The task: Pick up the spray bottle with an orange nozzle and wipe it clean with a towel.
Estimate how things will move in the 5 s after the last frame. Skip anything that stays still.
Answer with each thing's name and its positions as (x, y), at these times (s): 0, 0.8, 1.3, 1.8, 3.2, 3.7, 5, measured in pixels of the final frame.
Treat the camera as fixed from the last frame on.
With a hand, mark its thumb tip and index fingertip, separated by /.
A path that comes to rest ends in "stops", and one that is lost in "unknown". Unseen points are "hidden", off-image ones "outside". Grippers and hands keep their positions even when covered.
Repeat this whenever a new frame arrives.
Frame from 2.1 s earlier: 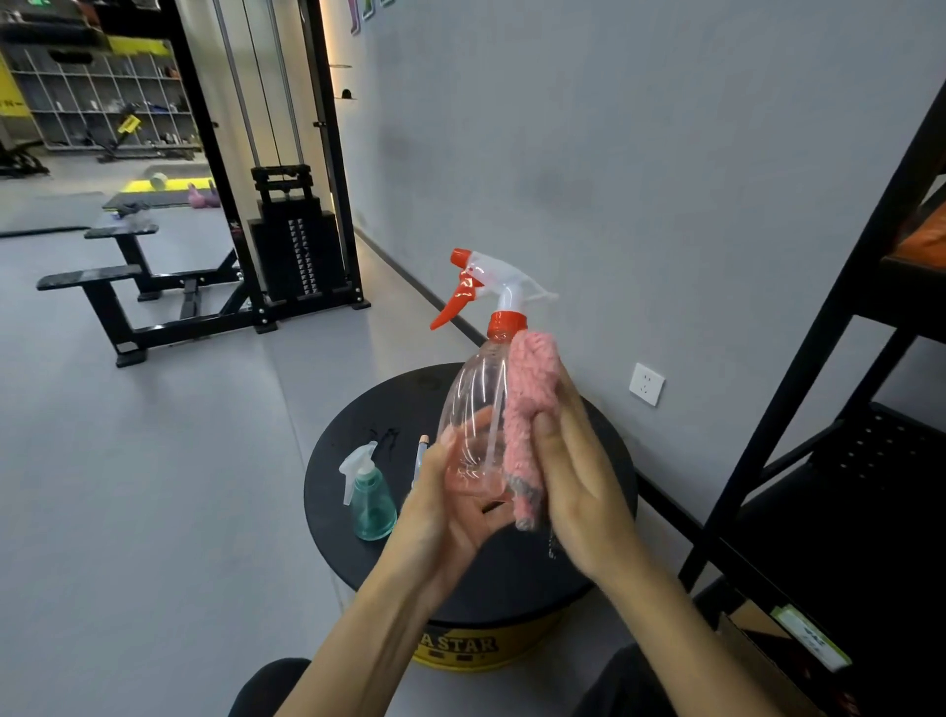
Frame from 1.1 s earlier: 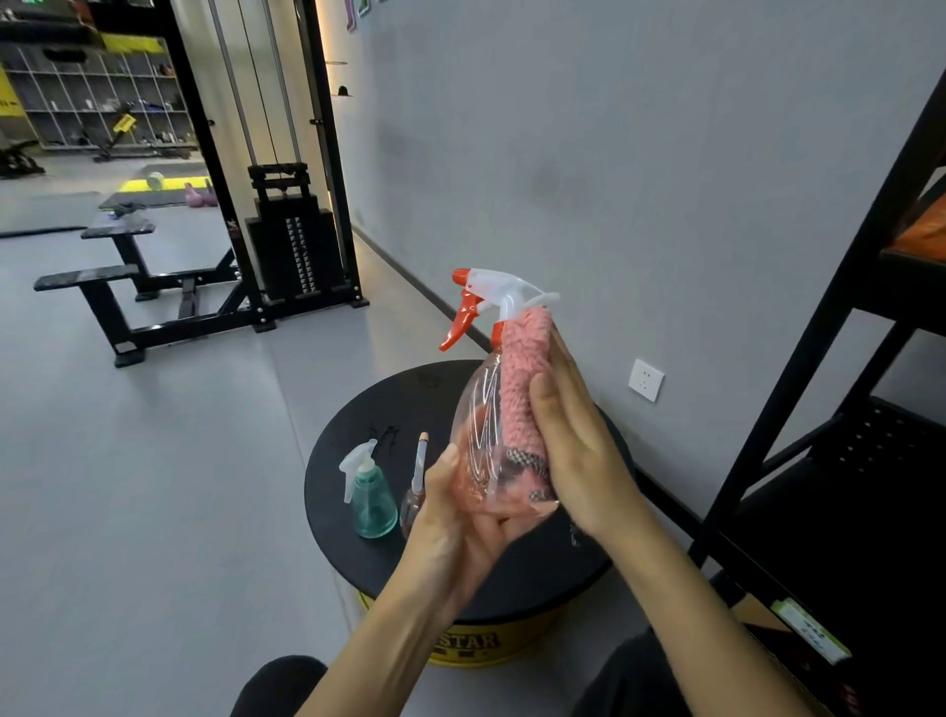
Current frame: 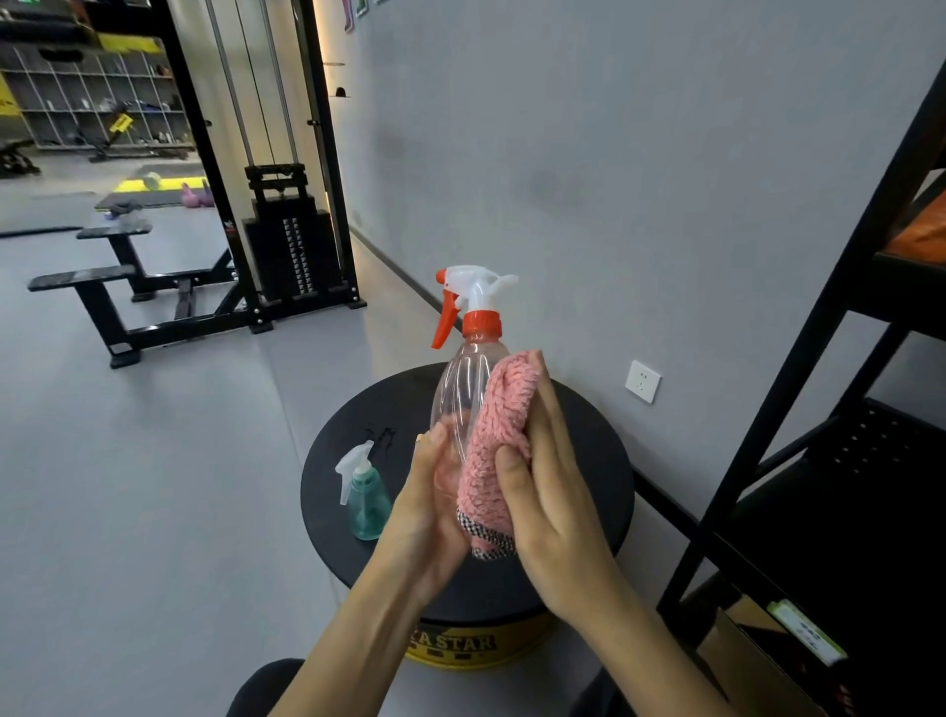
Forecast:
clear pink spray bottle with orange nozzle: (471, 402) (491, 410) (487, 407) (475, 398) (478, 392) (475, 394) (486, 402)
pink towel with checkered trim: (495, 451) (519, 395) (518, 416) (512, 445) (499, 433) (489, 452) (509, 454)
left hand: (469, 424)/(510, 411) (452, 415)/(520, 414) (443, 420)/(517, 417) (455, 403)/(508, 408) (463, 409)/(508, 407) (444, 413)/(506, 413) (470, 411)/(496, 401)
right hand: (502, 434)/(534, 349) (525, 366)/(537, 303) (526, 390)/(531, 325) (520, 424)/(531, 354) (492, 418)/(536, 333) (489, 441)/(534, 359) (511, 449)/(539, 372)

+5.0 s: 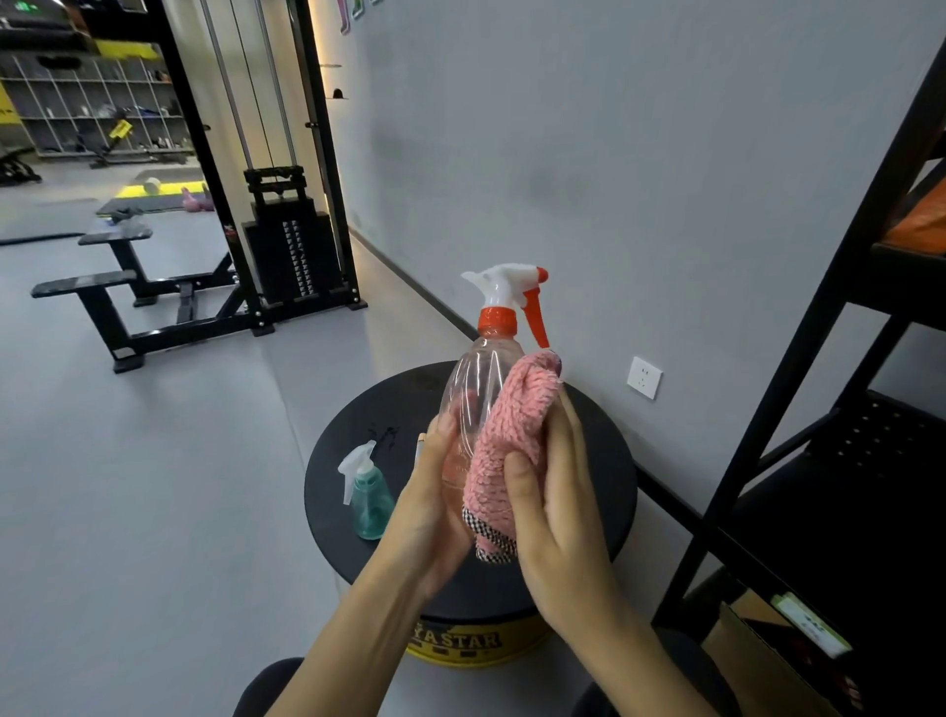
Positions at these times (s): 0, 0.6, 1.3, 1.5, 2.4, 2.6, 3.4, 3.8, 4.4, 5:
clear pink spray bottle with orange nozzle: (485, 399) (472, 392) (477, 397) (493, 404) (470, 393) (476, 405) (496, 410) (484, 411) (519, 434) (525, 437)
pink towel with checkered trim: (508, 451) (493, 448) (512, 430) (528, 397) (495, 457) (503, 454) (520, 399) (520, 455) (550, 393) (545, 383)
left hand: (469, 408)/(495, 399) (430, 405)/(509, 413) (434, 413)/(508, 411) (484, 419)/(521, 417) (429, 412)/(501, 414) (480, 436)/(527, 424) (490, 459)/(516, 426) (489, 446)/(513, 418) (500, 475)/(543, 453) (491, 478)/(559, 472)
right hand: (510, 445)/(537, 369) (502, 444)/(530, 361) (518, 410)/(528, 341) (536, 372)/(519, 328) (500, 461)/(528, 370) (513, 440)/(537, 357) (537, 369)/(529, 308) (509, 441)/(534, 362) (544, 332)/(510, 356) (544, 345)/(507, 371)

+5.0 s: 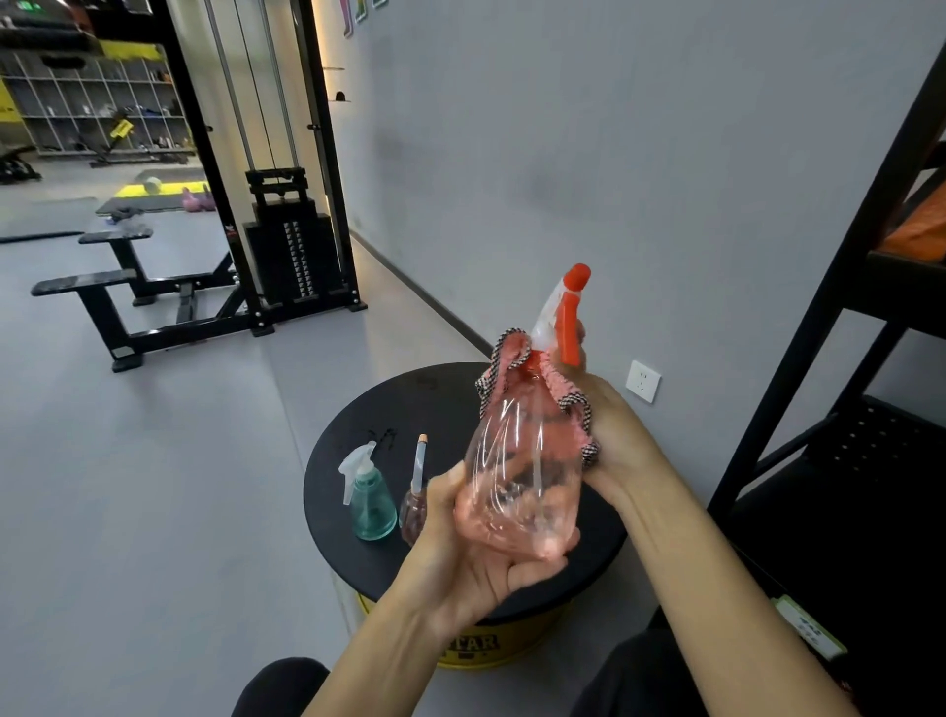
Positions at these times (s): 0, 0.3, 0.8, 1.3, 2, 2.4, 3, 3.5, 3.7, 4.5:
pink towel with checkered trim: (547, 384) (548, 388) (547, 401) (557, 401) (552, 397) (556, 397) (554, 394) (559, 389) (558, 385) (556, 378)
left hand: (494, 477)/(560, 472) (493, 466)/(558, 472) (506, 474)/(540, 464) (506, 487)/(557, 489) (504, 485)/(557, 479) (513, 482)/(558, 477) (556, 519)/(520, 457) (534, 492)/(539, 471) (535, 488)/(531, 464) (563, 516)/(523, 452)
right hand: (547, 347)/(510, 372) (543, 347)/(519, 381) (538, 346)/(511, 382) (552, 368)/(507, 367) (529, 360)/(502, 372) (538, 367)/(504, 368) (526, 346)/(540, 390) (514, 369)/(523, 382) (510, 364)/(518, 374) (510, 353)/(524, 377)

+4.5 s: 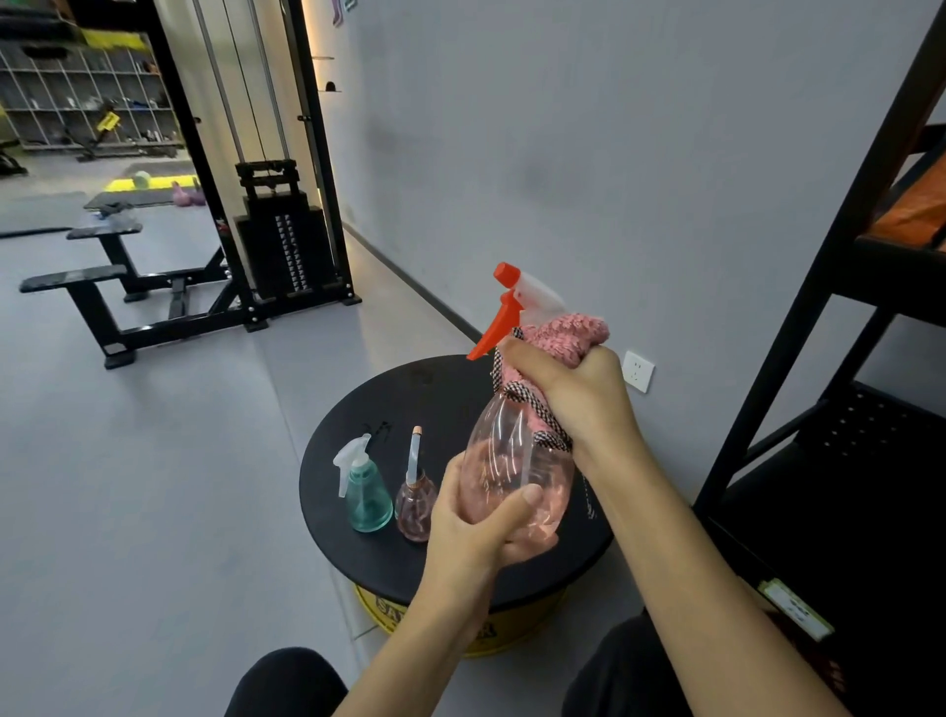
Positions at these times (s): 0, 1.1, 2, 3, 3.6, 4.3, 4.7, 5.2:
left hand: (553, 502)/(515, 441) (538, 495)/(554, 459) (520, 462)/(530, 451) (528, 479)/(530, 446) (530, 468)/(531, 452) (570, 532)/(536, 453) (554, 512)/(535, 457) (539, 505)/(541, 463)
right hand: (500, 342)/(515, 366) (488, 356)/(488, 354) (489, 352)/(495, 363) (496, 344)/(513, 363) (500, 348)/(521, 372) (510, 343)/(521, 359) (494, 347)/(502, 359) (507, 353)/(486, 349)

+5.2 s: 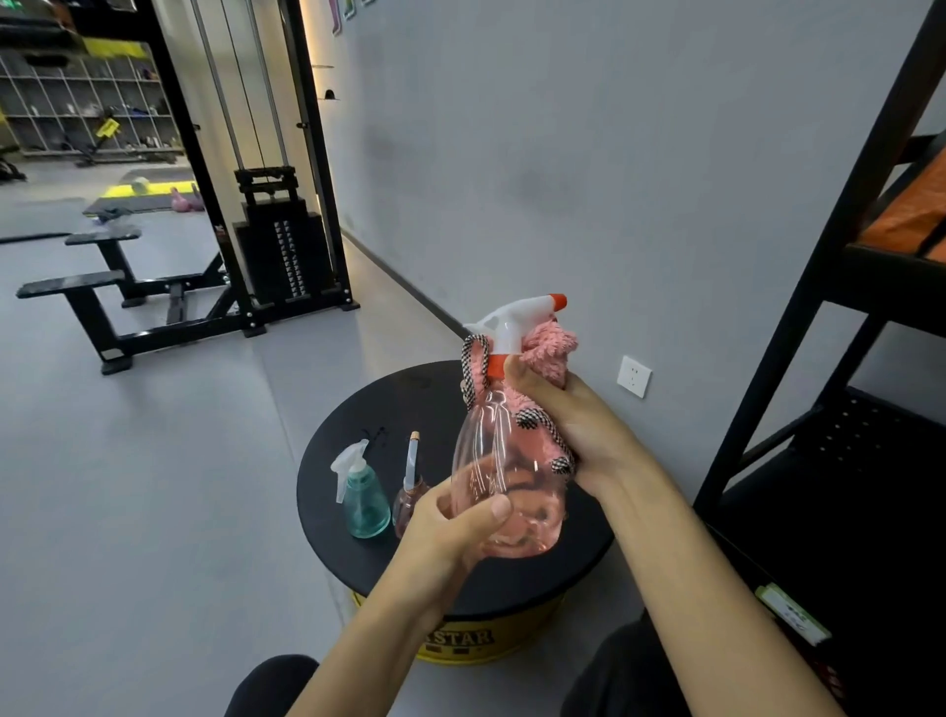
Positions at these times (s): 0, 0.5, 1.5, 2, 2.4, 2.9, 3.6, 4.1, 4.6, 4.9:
clear pink spray bottle with orange nozzle: (508, 439) (514, 446) (518, 445) (520, 451) (485, 427) (490, 426) (492, 446) (500, 460) (506, 459) (489, 462)
pink towel with checkered trim: (532, 378) (527, 383) (524, 383) (521, 384) (520, 422) (527, 426) (539, 283) (471, 351) (466, 353) (496, 342)
left hand: (535, 510)/(537, 468) (535, 523)/(521, 471) (560, 533)/(524, 476) (550, 537)/(527, 481) (515, 491)/(487, 438) (516, 481)/(491, 436) (505, 518)/(499, 448) (524, 540)/(509, 467) (528, 537)/(512, 470) (495, 549)/(496, 478)
right hand: (503, 360)/(483, 355) (491, 359)/(484, 354) (462, 365)/(503, 374) (477, 364)/(495, 376) (545, 397)/(508, 350) (532, 412)/(513, 392) (559, 266)/(534, 278) (467, 328)/(470, 327) (454, 319)/(472, 333) (478, 309)/(511, 329)

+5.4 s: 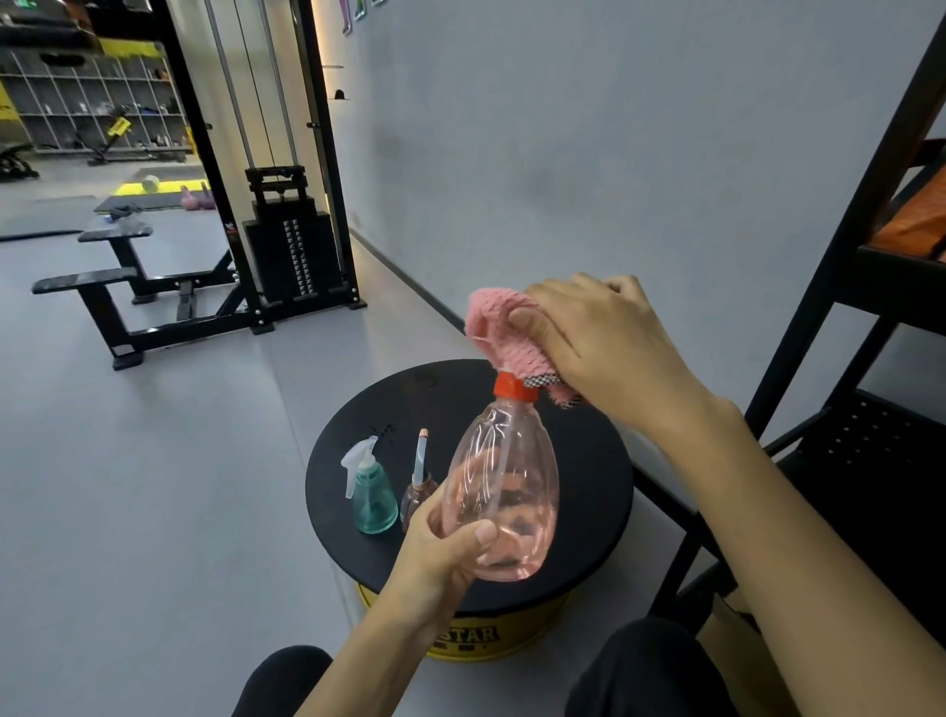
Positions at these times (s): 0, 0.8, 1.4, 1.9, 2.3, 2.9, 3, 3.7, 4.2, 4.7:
pink towel with checkered trim: (511, 339) (529, 338) (524, 339) (519, 334) (474, 348) (478, 341) (496, 334) (511, 333) (481, 345) (483, 332)
left hand: (519, 542)/(518, 475) (525, 555)/(525, 477) (519, 548)/(518, 472) (517, 549)/(520, 471) (530, 539)/(527, 463) (531, 519)/(519, 458) (518, 528)/(518, 462) (520, 532)/(519, 467) (531, 527)/(517, 462) (536, 522)/(524, 456)
right hand: (508, 304)/(516, 316) (522, 299)/(532, 322) (519, 300)/(535, 323) (517, 296)/(532, 318) (458, 317)/(480, 326) (460, 301)/(480, 319) (487, 293)/(501, 316) (503, 290)/(526, 321) (471, 307)/(487, 332) (469, 299)/(488, 312)

